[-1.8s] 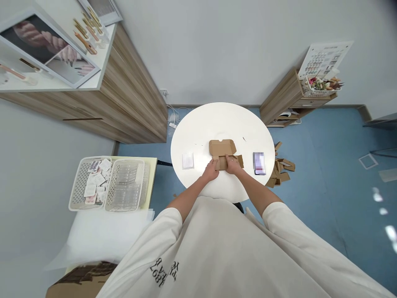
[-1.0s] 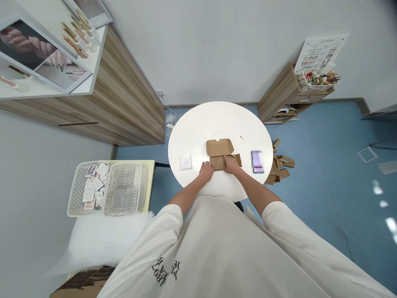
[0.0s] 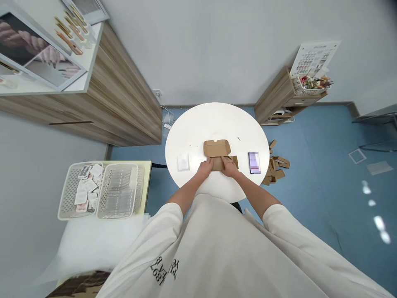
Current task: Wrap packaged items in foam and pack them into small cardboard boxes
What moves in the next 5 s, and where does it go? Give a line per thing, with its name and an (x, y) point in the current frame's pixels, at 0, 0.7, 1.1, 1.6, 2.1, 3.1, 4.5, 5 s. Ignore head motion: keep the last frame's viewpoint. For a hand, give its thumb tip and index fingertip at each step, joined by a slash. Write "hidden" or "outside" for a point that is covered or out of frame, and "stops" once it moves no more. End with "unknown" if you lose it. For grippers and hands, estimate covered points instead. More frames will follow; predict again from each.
white foam-wrapped packet: (183, 162) (183, 162) (183, 162) (183, 162) (183, 162) (183, 162) (204, 158) (220, 168)
left hand: (208, 172)/(213, 161) (208, 172)/(213, 162) (208, 172)/(213, 163) (207, 172)/(212, 162) (208, 172)/(212, 163) (206, 172)/(210, 164) (201, 162)/(199, 158) (215, 170)/(219, 165)
right hand: (223, 170)/(223, 156) (231, 166)/(232, 158) (227, 166)/(228, 156) (226, 168)/(227, 165) (225, 168)/(226, 165) (224, 172)/(221, 164) (224, 172)/(222, 158) (225, 172)/(224, 157)

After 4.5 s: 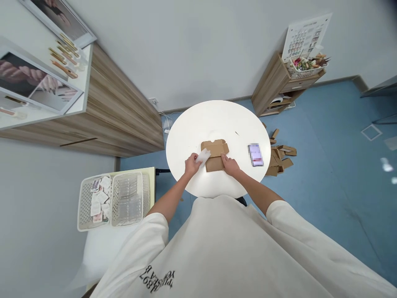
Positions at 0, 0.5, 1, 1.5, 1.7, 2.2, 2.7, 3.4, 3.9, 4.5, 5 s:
white foam-wrapped packet: (203, 157) (220, 165) (220, 165) (217, 165) (216, 165) (216, 165) (216, 165) hidden hidden hidden hidden
left hand: (200, 161)/(198, 158) (216, 167)/(219, 162) (215, 168)/(217, 162) (210, 166)/(212, 162) (202, 160)/(200, 155) (210, 157)/(208, 153) (197, 148)/(203, 154) (204, 160)/(203, 158) (205, 173)/(205, 165) (206, 170)/(204, 160) (205, 164)/(201, 155)
right hand: (225, 168)/(221, 154) (225, 168)/(222, 154) (226, 168)/(221, 155) (224, 167)/(221, 156) (228, 158)/(231, 150) (223, 155)/(224, 151) (230, 146)/(224, 151) (222, 157)/(221, 155) (224, 170)/(223, 163) (223, 165)/(222, 159) (221, 159)/(221, 153)

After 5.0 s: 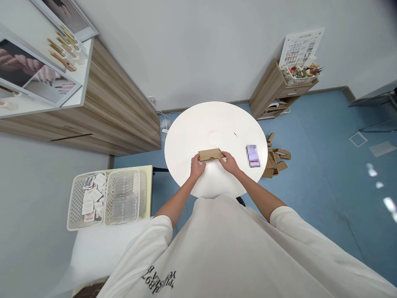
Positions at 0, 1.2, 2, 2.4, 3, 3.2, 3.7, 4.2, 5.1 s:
small brown cardboard box: (210, 155) (209, 149) (209, 150) (211, 160) (211, 162) (213, 160) (244, 156) (292, 161) hidden
left hand: (204, 163)/(201, 154) (199, 158)/(199, 147) (200, 155)/(195, 146) (201, 167)/(198, 160) (203, 167)/(200, 159) (206, 166)/(202, 158) (238, 163)/(234, 154) (283, 167)/(280, 156) (283, 170)/(281, 162)
right hand: (220, 159)/(220, 152) (219, 153)/(217, 144) (218, 149)/(221, 142) (222, 161)/(223, 156) (219, 164)/(218, 162) (222, 163)/(220, 160) (256, 162)/(255, 155) unknown

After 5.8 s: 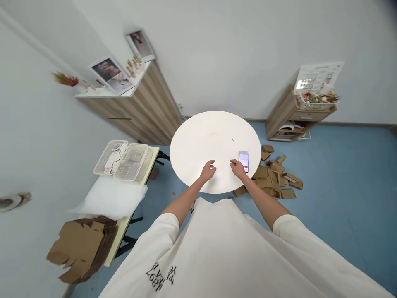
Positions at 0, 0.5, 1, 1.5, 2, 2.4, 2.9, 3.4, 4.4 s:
clear hinged plastic case: hidden hidden hidden hidden (133, 163) (133, 162) (137, 162) (131, 155) (178, 169)
left hand: (215, 168)/(215, 161) (164, 179)/(165, 172) (136, 183)/(138, 176) (126, 172)/(128, 166) (129, 169)/(131, 160) (126, 168)/(129, 160) (127, 170)/(132, 163) (125, 169)/(130, 163) (168, 174)/(173, 169)
right hand: (232, 164)/(230, 161) (180, 171)/(179, 168) (150, 171)/(149, 169) (134, 164)/(134, 163) (136, 162)/(137, 162) (137, 162)/(139, 162) (139, 160)/(140, 159) (135, 154)/(133, 153) (182, 167)/(184, 163)

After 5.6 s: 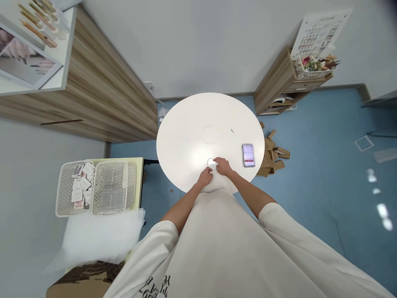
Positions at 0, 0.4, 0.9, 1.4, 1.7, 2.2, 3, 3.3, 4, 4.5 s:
left hand: (211, 176)/(213, 172) (206, 175)/(207, 170) (206, 167)/(205, 164) (206, 166)/(206, 164) (206, 165)/(206, 163) (206, 166)/(206, 163) (204, 175)/(204, 169) (205, 175)/(205, 169) (200, 179)/(202, 173) (196, 189)/(197, 183)
right hand: (219, 167)/(214, 162) (217, 173)/(214, 167) (216, 166)/(214, 165) (216, 165)/(212, 166) (215, 167)/(213, 168) (218, 168)/(215, 168) (220, 172)/(216, 167) (216, 174)/(212, 169) (219, 180)/(215, 175) (215, 185)/(211, 180)

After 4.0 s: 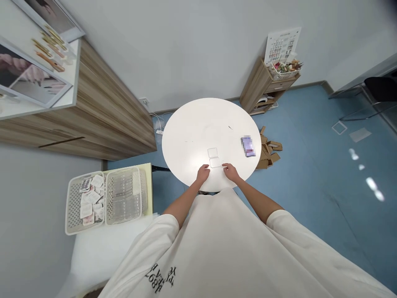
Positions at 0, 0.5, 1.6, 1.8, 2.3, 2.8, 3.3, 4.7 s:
small white product card: hidden hidden hidden hidden hidden (93, 214) (82, 203) (215, 158)
left hand: (209, 171)/(209, 166) (207, 180)/(207, 175) (141, 202)/(140, 196) (119, 208)/(117, 201) (95, 214)/(95, 208) (92, 217)/(94, 212) (73, 209)/(77, 203) (212, 155)/(213, 158)
right hand: (226, 169)/(222, 165) (224, 173)/(219, 170) (154, 193)/(147, 192) (134, 198)/(128, 197) (115, 201)/(111, 201) (117, 199)/(113, 199) (115, 197)/(111, 197) (216, 161)/(213, 159)

